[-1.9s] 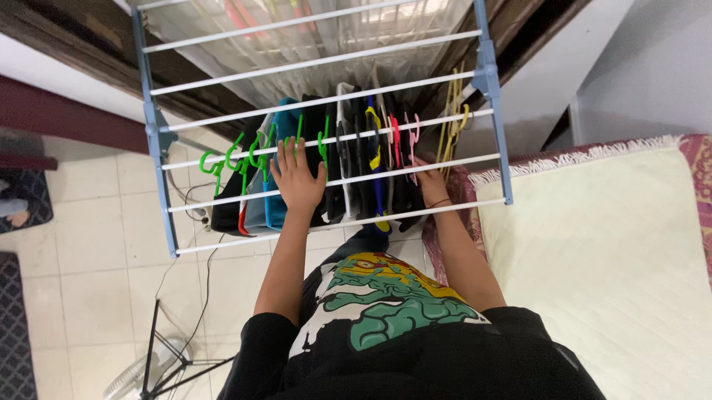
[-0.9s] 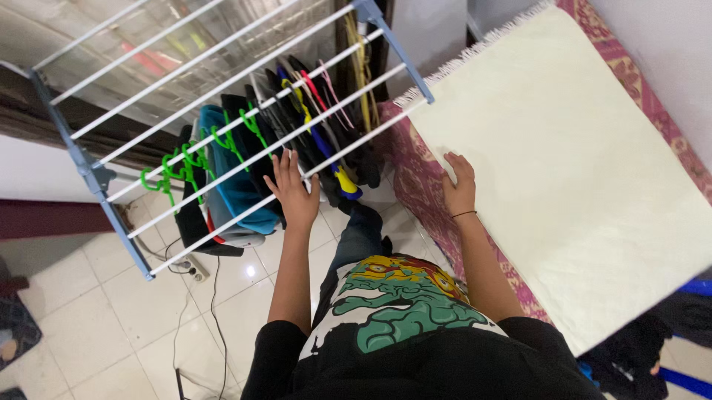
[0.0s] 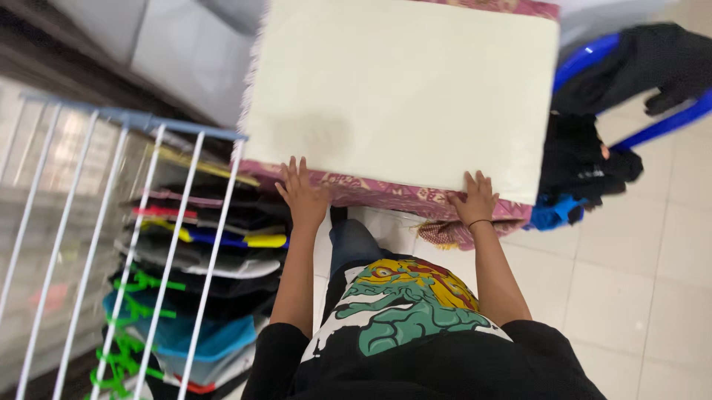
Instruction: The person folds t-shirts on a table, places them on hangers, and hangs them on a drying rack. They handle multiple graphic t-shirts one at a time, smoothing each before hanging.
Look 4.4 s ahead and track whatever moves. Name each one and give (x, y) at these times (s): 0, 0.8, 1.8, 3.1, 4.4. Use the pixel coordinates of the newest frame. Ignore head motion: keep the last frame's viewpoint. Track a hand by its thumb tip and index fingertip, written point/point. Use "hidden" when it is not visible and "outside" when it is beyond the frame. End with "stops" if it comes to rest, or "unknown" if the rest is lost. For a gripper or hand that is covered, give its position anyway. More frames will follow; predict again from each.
black Deep Purple t-shirt: (640, 64) (640, 64) (640, 64) (654, 51) (464, 112)
left hand: (327, 183)/(302, 158) (387, 160)/(383, 121) (420, 153)/(427, 115) (443, 180)/(421, 133) (366, 163)/(379, 148)
right hand: (449, 196)/(467, 172) (459, 210)/(484, 181) (484, 201)/(488, 197) (591, 79)/(628, 72) (403, 177)/(394, 172)

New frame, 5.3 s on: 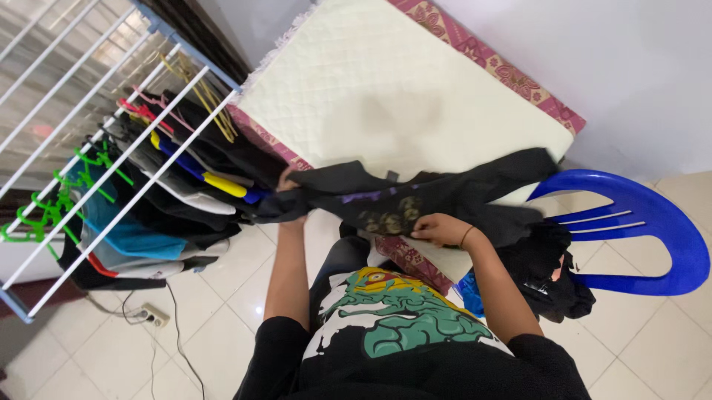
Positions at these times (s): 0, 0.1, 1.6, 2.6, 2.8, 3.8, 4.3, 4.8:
black Deep Purple t-shirt: (400, 206) (387, 214) (402, 96) (373, 139) (371, 133) (357, 143) (354, 148) (354, 158)
left hand: (294, 183)/(295, 167) (268, 186)/(271, 173) (343, 175)/(337, 161) (330, 207)/(318, 196) (345, 229)/(336, 221) (311, 244)/(317, 242) (299, 256)/(306, 257) (290, 260)/(298, 259)
right hand: (417, 236)/(418, 235) (404, 219)/(403, 214) (452, 132)/(480, 114) (494, 208)/(488, 201) (484, 211)/(482, 207) (451, 227)/(451, 221) (482, 219)/(489, 216) (503, 206)/(500, 204)

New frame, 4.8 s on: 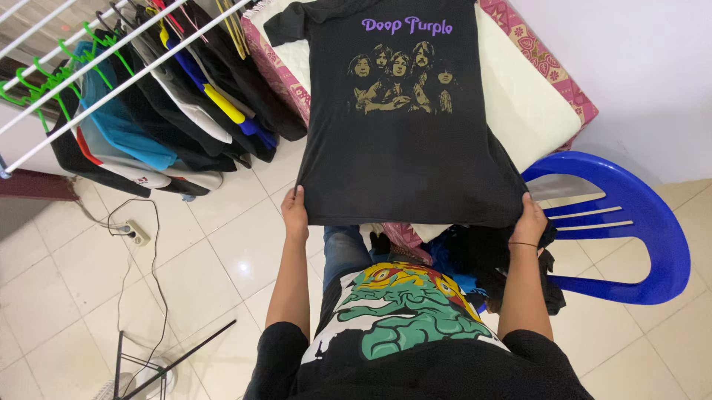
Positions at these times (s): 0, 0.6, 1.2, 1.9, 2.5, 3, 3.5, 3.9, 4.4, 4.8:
black Deep Purple t-shirt: (400, 100) (404, 98) (398, 103) (406, 110) (406, 101) (406, 93) (410, 82) (411, 79) (411, 86) (406, 99)
left hand: (302, 188)/(309, 190) (293, 185)/(300, 187) (302, 217)/(302, 217) (328, 182)/(324, 178) (364, 107)/(341, 92) (369, 84)/(344, 71) (369, 80)/(344, 67) (369, 80)/(344, 66) (367, 83)/(342, 69) (347, 106)/(321, 86)
right hand: (525, 194)/(521, 191) (541, 201)/(530, 194) (510, 179)/(513, 173) (501, 94)/(479, 107) (531, 112)/(529, 108) (496, 53)/(495, 53) outside (548, 33)/(568, 19) (482, 140)/(493, 144) (506, 199)/(510, 202)

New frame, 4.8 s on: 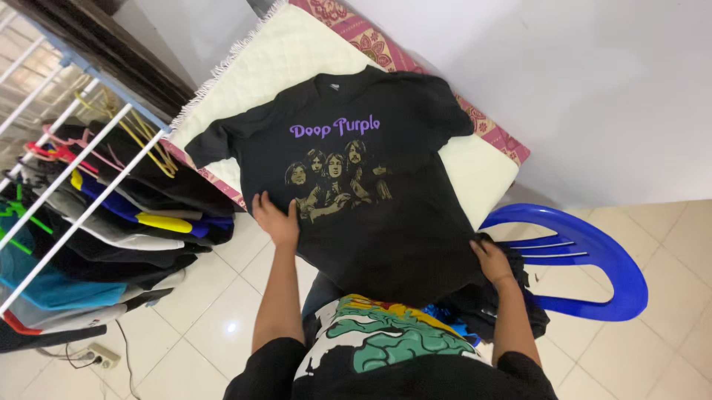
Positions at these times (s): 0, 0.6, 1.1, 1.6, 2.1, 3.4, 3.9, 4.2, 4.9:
black Deep Purple t-shirt: (345, 183) (341, 185) (335, 178) (351, 182) (354, 164) (321, 135) (335, 134) (348, 141) (358, 155)
left hand: (293, 206)/(262, 196) (303, 266)/(305, 266) (278, 287)/(281, 281) (245, 251)/(245, 244) (231, 200)/(228, 195) (264, 71)/(241, 44) (268, 91)/(253, 61) (246, 84)/(219, 61) (285, 172)/(267, 163)
right hand: (467, 245)/(472, 244) (459, 272)/(457, 272) (467, 272)/(477, 273) (360, 229)/(366, 213) (344, 214)/(353, 202) (450, 49)/(440, 45) (469, 91)/(477, 89) (432, 101)/(468, 80) (331, 160)/(333, 142)

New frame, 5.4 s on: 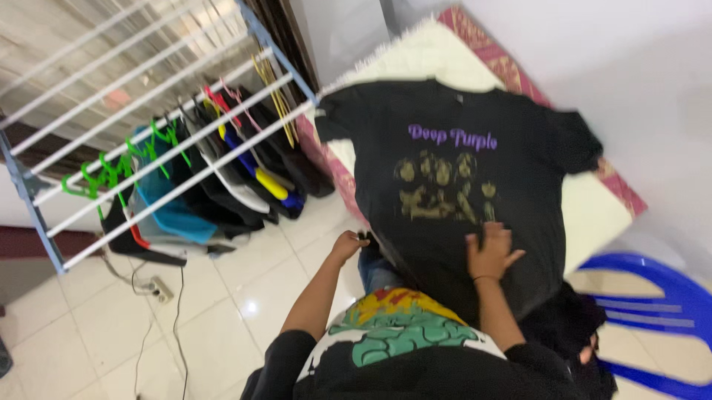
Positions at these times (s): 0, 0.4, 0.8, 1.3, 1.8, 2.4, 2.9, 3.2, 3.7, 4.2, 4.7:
black Deep Purple t-shirt: (447, 191) (419, 204) (428, 198) (419, 193) (421, 192) (415, 199) (414, 195) (418, 198) (429, 192) stops
left hand: (371, 242)/(358, 236) (369, 239)/(349, 230) (393, 269)/(394, 272) (402, 270)/(398, 281) (397, 272)/(388, 269) (382, 300)/(376, 289) (384, 265)/(371, 260) (398, 221)/(382, 193) (405, 221)/(389, 195) stops
right hand: (469, 234)/(490, 219) (506, 301)/(505, 300) (504, 302)/(486, 294) (510, 313)/(505, 322) (511, 317)/(503, 324) (532, 344)/(521, 349) (520, 311)/(521, 316) (486, 260)/(511, 260) (478, 246)/(504, 241) (479, 241)/(506, 235) (480, 242)/(507, 235)

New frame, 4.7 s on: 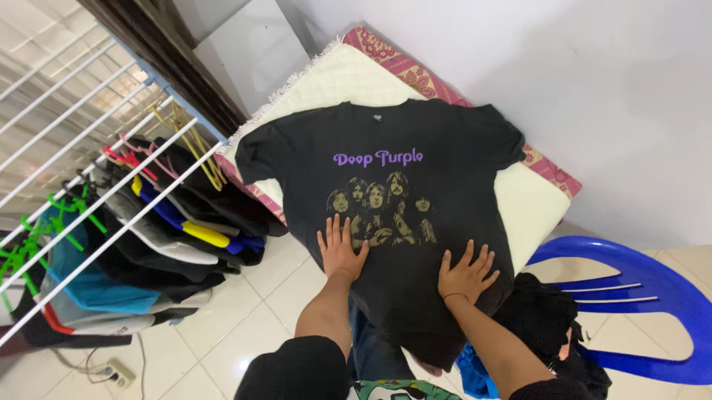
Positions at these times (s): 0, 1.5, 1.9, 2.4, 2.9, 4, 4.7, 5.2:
yellow plastic hanger: (197, 148) (197, 148) (197, 148) (197, 148) (197, 148) (182, 162) (256, 200) (407, 237)
left hand: (367, 241)/(347, 218) (229, 265)/(222, 258) (179, 259)/(163, 250) (154, 229)/(117, 225) (158, 224)/(144, 220) (144, 221)/(136, 218) (173, 214)/(141, 208) (369, 200)/(368, 171)
right hand: (449, 253)/(474, 241) (466, 260)/(494, 256) (450, 238)/(472, 236) (310, 183)/(312, 181) (230, 209)/(229, 189) (230, 205)/(228, 204) (302, 243)/(297, 236) (420, 283)/(414, 277)

